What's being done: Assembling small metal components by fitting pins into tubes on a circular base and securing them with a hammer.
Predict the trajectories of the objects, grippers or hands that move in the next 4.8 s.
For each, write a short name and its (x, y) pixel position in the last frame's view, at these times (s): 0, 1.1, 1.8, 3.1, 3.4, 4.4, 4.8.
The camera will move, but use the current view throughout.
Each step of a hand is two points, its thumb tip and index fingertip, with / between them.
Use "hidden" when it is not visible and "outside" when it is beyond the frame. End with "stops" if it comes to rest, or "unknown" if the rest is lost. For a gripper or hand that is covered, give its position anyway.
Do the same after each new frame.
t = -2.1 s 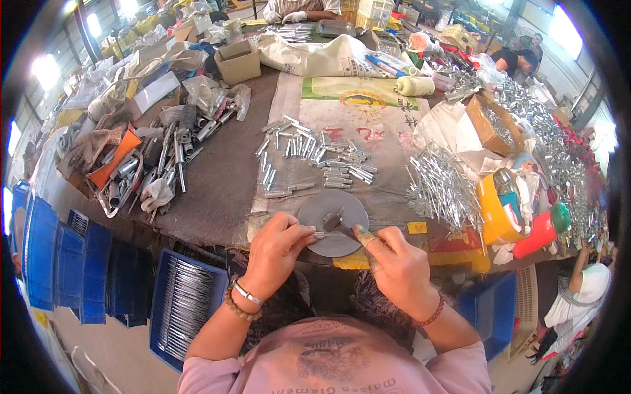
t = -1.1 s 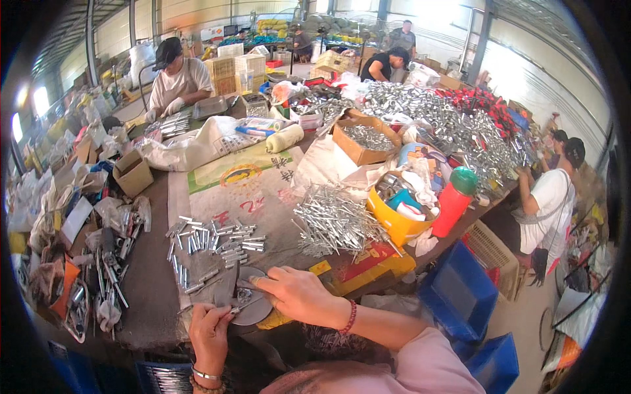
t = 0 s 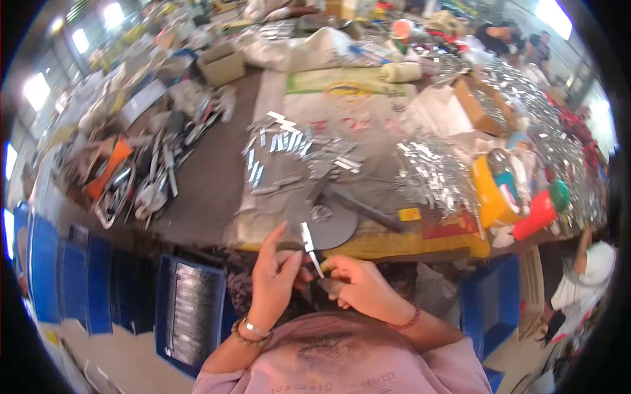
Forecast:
silver tube with fitted pin: (311, 248) (195, 296) hidden hidden hidden hidden hidden
short silver tube: hidden hidden hidden (262, 224) (280, 228) (294, 232) (297, 234)
thin silver pin: hidden hidden hidden hidden (391, 180) (308, 231) (311, 232)
left hand: (296, 255)/(282, 225) (196, 294)/(186, 291) (170, 277)/(162, 279) (263, 229)/(267, 213) (284, 236)/(284, 224) (290, 238)/(288, 228) (290, 240)/(289, 230)
right hand: (322, 283)/(320, 275) (341, 229)/(344, 223) (334, 242)/(338, 237) (398, 187)/(398, 185) (394, 188)/(395, 179) (327, 233)/(322, 231) (328, 230)/(323, 231)

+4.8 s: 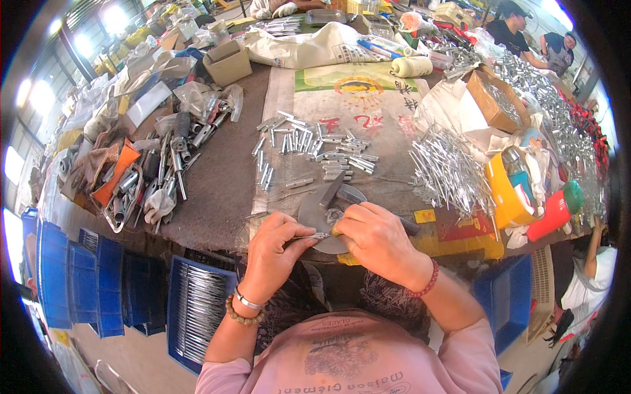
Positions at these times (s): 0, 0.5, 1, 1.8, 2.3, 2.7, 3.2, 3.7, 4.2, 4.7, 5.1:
dark metal hammer: (358, 200) (358, 200) (358, 200) (358, 200) (358, 200) (358, 200) (365, 201) (360, 222) (365, 220) (366, 212) (366, 212)
thin silver pin: (331, 235) (343, 237) (343, 235) hidden hidden hidden (344, 233) (347, 234) (348, 232) (338, 252) (334, 267)
left hand: (310, 242)/(309, 232) (308, 245)/(308, 235) (313, 246)/(312, 237) (312, 235)/(297, 236) (308, 235)/(298, 232) (303, 236)/(295, 231) (309, 241)/(308, 231) (314, 241)/(313, 230) (314, 242)/(312, 231) (312, 245)/(313, 232) (309, 256)/(303, 229)
right hand: (349, 234)/(345, 234) (381, 206)/(374, 198) (413, 188)/(415, 186) (312, 231)/(316, 226) (313, 240)/(315, 228) (306, 246)/(311, 236) (375, 234)/(367, 208) (385, 247)/(370, 222) (386, 247)/(371, 218) (359, 265)/(362, 257) (341, 287)/(337, 280)

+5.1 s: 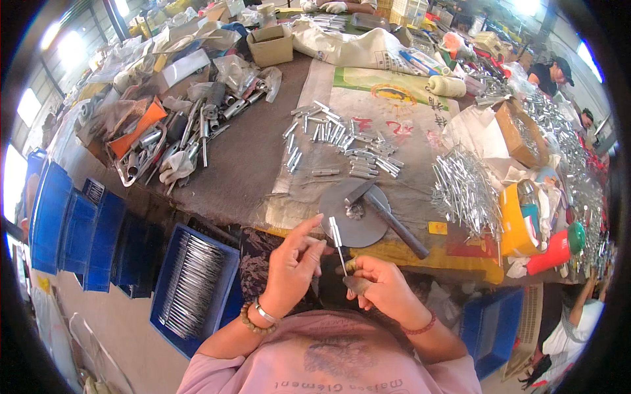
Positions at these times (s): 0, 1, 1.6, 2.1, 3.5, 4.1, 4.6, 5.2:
short silver tube: (335, 231) (194, 255) hidden hidden hidden hidden hidden hidden
thin silver pin: (342, 261) (207, 265) hidden hidden hidden hidden hidden hidden
thin silver pin: hidden hidden hidden hidden (412, 232) (354, 232) stops
left hand: (320, 245)/(320, 217) (202, 257)/(192, 253) (184, 241)/(176, 242) (299, 182)/(304, 168) (331, 232)/(333, 222) (328, 232)/(329, 222) (326, 234)/(330, 223) (324, 236)/(327, 226)
right hand: (345, 282)/(342, 274) (386, 229)/(389, 212) (371, 238)/(377, 219) (362, 244)/(365, 225) (397, 240)/(405, 228) (373, 241)/(372, 238) (372, 242)/(371, 235) (379, 237)/(376, 230)

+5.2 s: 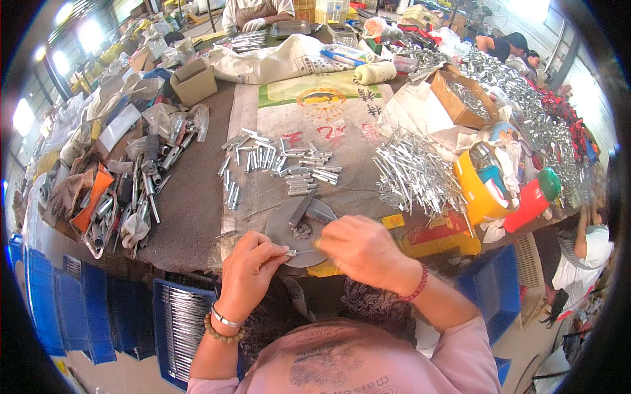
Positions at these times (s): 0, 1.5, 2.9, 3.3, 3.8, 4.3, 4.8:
dark metal hammer: (323, 215) (323, 215) (323, 215) (329, 214) (315, 251) (338, 240) (326, 256)
right hand: (334, 248)/(328, 243) (337, 218)/(335, 215) (300, 254)/(287, 241) (353, 235)/(338, 209) (347, 272)/(321, 254) (352, 264)/(332, 242) (350, 275)/(324, 252)

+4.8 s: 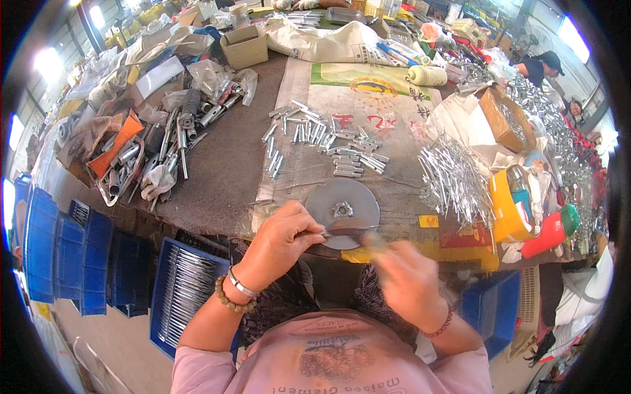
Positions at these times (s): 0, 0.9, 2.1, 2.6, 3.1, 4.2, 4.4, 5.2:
dark metal hammer: (367, 241) (353, 236) (391, 203) (372, 198) (392, 181) (404, 200) (409, 204) (409, 204)
short silver tube: (324, 234) (325, 233) (331, 193) (333, 195) (333, 196) (330, 206) (329, 226) (331, 237)
thin silver pin: hidden hidden hidden (348, 192) (359, 191) (358, 206) (354, 226) (340, 268)
left hand: (318, 241)/(315, 232) (318, 241)/(316, 232) (323, 199)/(320, 192) (326, 202)/(323, 194) (325, 202)/(320, 195) (321, 213)/(317, 205) (318, 230)/(315, 222) (318, 256)/(308, 227)
right hand: (381, 265)/(366, 237) (383, 262)/(364, 245) (400, 237)/(399, 198) (390, 231)/(377, 203) (403, 220)/(397, 180) (422, 227)/(413, 201) (379, 245)/(375, 225) (339, 288)/(343, 275)

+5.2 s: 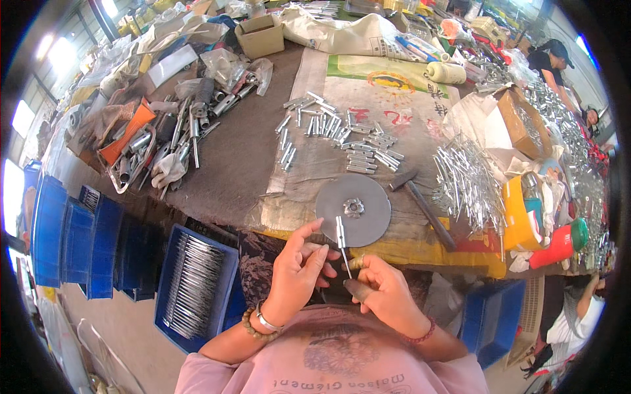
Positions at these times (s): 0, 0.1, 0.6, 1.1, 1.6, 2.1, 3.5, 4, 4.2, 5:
short silver tube: (340, 232) (336, 236) (249, 229) (186, 256) hidden hidden hidden hidden hidden hidden
thin silver pin: (347, 264) (343, 268) (268, 264) hidden hidden hidden hidden hidden hidden hidden
short silver tube: hidden hidden hidden hidden hidden (273, 153) (323, 220) (321, 217) (325, 217) (335, 223)
thin silver pin: hidden hidden hidden hidden hidden hidden hidden hidden (431, 170) (356, 229)
left hand: (326, 251)/(318, 221) (326, 250)/(316, 220) (254, 243)/(238, 224) (192, 257)/(182, 256) (164, 234)/(162, 235) (279, 163)/(273, 155) (319, 225)/(320, 215) (313, 225)/(312, 216) (319, 223)/(318, 216) (330, 228)/(330, 217)
right hand: (345, 284)/(349, 272) (344, 289)/(347, 273) (381, 248)/(385, 228) (391, 223)/(402, 199) (375, 230)/(387, 204) (353, 234)/(365, 205) (461, 213)/(463, 201) (430, 179)/(432, 164) (443, 191)/(442, 179) (380, 241)/(374, 233)

